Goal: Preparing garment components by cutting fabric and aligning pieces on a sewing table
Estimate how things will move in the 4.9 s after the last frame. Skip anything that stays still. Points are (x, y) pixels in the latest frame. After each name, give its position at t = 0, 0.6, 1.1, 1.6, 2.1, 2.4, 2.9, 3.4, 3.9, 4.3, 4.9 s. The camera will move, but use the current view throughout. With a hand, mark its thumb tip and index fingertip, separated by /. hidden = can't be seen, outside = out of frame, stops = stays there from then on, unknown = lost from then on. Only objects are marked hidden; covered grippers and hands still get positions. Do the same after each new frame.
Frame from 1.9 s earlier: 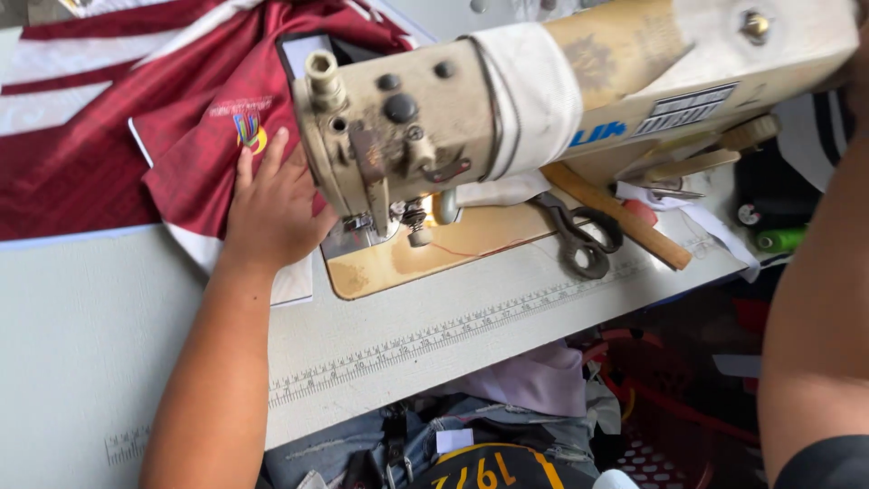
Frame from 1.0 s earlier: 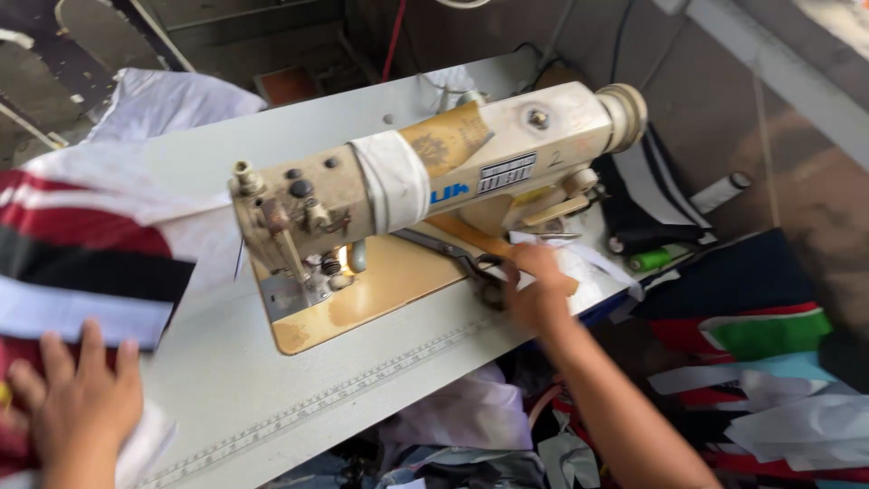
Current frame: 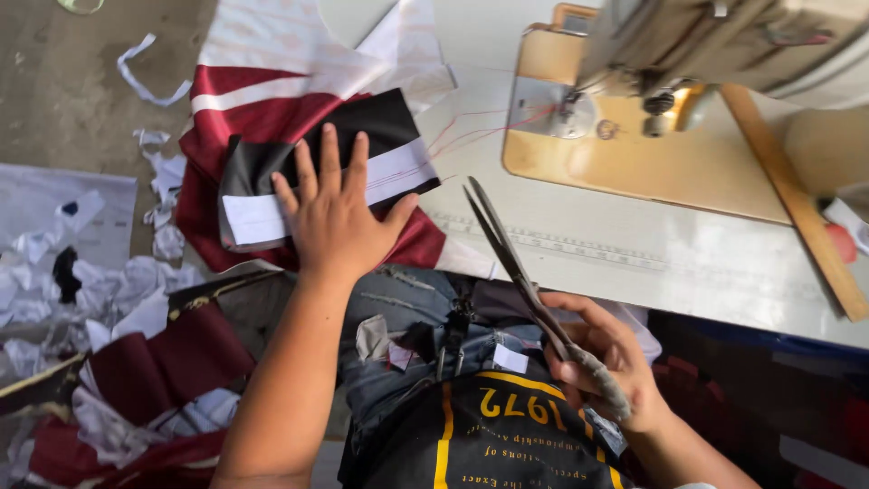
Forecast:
maroon and white jersey panel with black placket: (319, 129) (315, 129) (318, 130) (330, 124) (321, 125) (325, 125) (322, 129) (408, 129) (393, 153) (378, 159) (378, 157)
large tailor's scissors: (540, 310) (486, 265) (520, 291) (496, 296) (480, 282) (463, 282) (494, 274) (578, 340) (601, 371) (551, 329) (548, 324)
left hand: (414, 198)/(360, 134) (417, 196)/(363, 131) (440, 208)/(415, 199) (380, 168)/(376, 175) (368, 162)/(365, 176) (363, 160)/(361, 174) (346, 129)/(306, 80) (541, 169)/(561, 115) (463, 216)/(417, 141) (479, 236)/(419, 147) (475, 241)/(418, 148)
right hand: (558, 368)/(540, 301) (489, 314)/(483, 250) (549, 351)/(528, 291) (505, 353)/(498, 292) (478, 346)/(482, 276) (462, 346)/(467, 275) (502, 342)/(499, 270) (592, 417)/(582, 340) (638, 443)/(609, 377) (575, 398)/(561, 334) (568, 402)/(560, 332)

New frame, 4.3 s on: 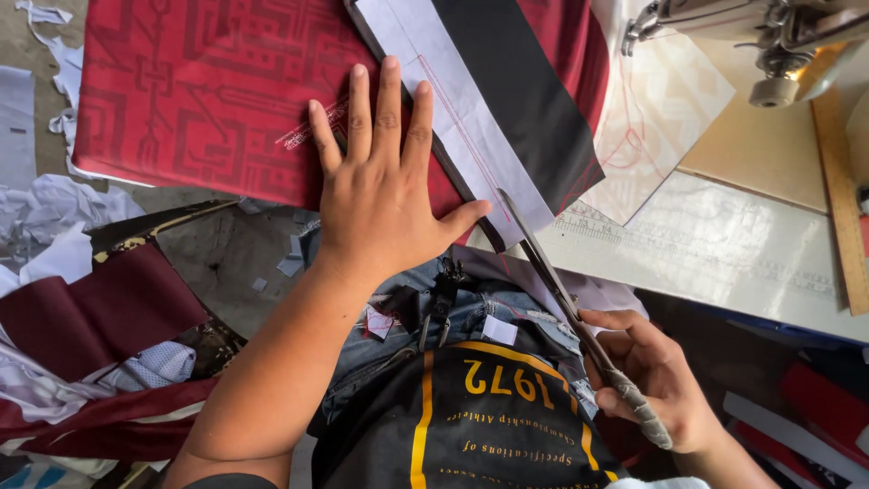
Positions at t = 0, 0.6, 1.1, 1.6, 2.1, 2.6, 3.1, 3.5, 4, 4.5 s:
maroon and white jersey panel with black placket: (367, 95) (366, 92) (363, 87) (354, 83) (352, 80) (347, 78) stops
large tailor's scissors: (577, 323) (566, 311) (565, 306) (537, 259) (531, 245) (526, 217) (514, 197) stops
left hand: (494, 205)/(424, 81) (487, 210)/(422, 82) (470, 191)/(420, 70) (475, 194)/(418, 69) (474, 193)/(400, 67) stops
right hand: (597, 399)/(577, 320) (580, 393)/(571, 312) (582, 387)/(568, 307) (545, 343)/(541, 266) (543, 327)/(536, 251) (534, 308)/(534, 221) (527, 283)/(524, 202) stops

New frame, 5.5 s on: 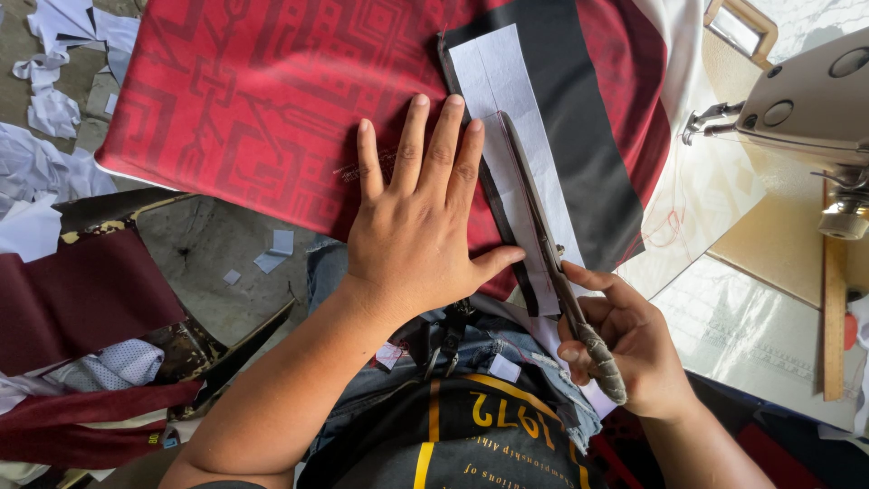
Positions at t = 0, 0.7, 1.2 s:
left hand: (523, 252)/(476, 118) (519, 256)/(523, 136) (521, 255)/(497, 130)
right hand: (562, 354)/(561, 271) (580, 352)/(570, 266) (576, 349)/(569, 266)

